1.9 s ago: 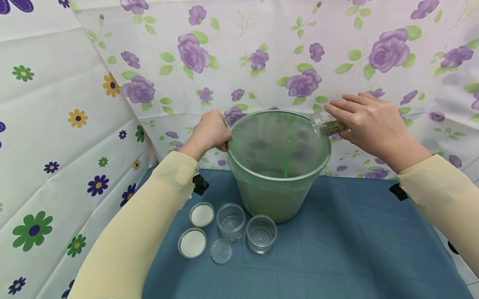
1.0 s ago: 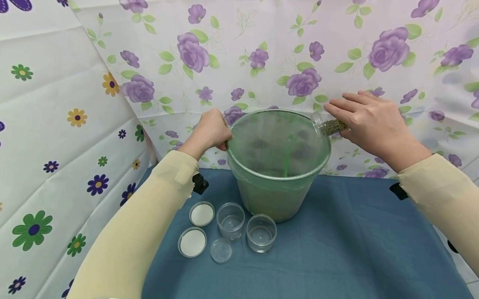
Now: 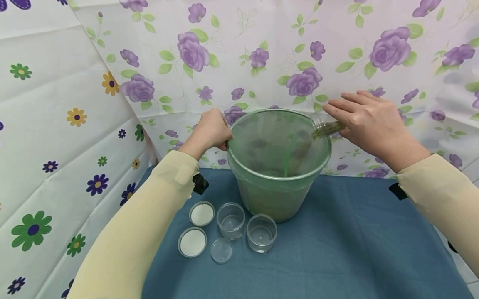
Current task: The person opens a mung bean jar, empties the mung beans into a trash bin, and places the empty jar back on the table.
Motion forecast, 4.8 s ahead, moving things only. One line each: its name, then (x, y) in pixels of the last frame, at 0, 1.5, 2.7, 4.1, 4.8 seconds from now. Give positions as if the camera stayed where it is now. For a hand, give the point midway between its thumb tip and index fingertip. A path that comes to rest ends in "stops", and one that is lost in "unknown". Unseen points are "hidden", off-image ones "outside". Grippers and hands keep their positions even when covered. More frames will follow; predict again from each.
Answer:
clear plastic mung bean jar: (330, 122) (330, 120) (327, 120) (329, 123) (363, 142)
right hand: (328, 121) (327, 117) (324, 113) (325, 121) (350, 147)

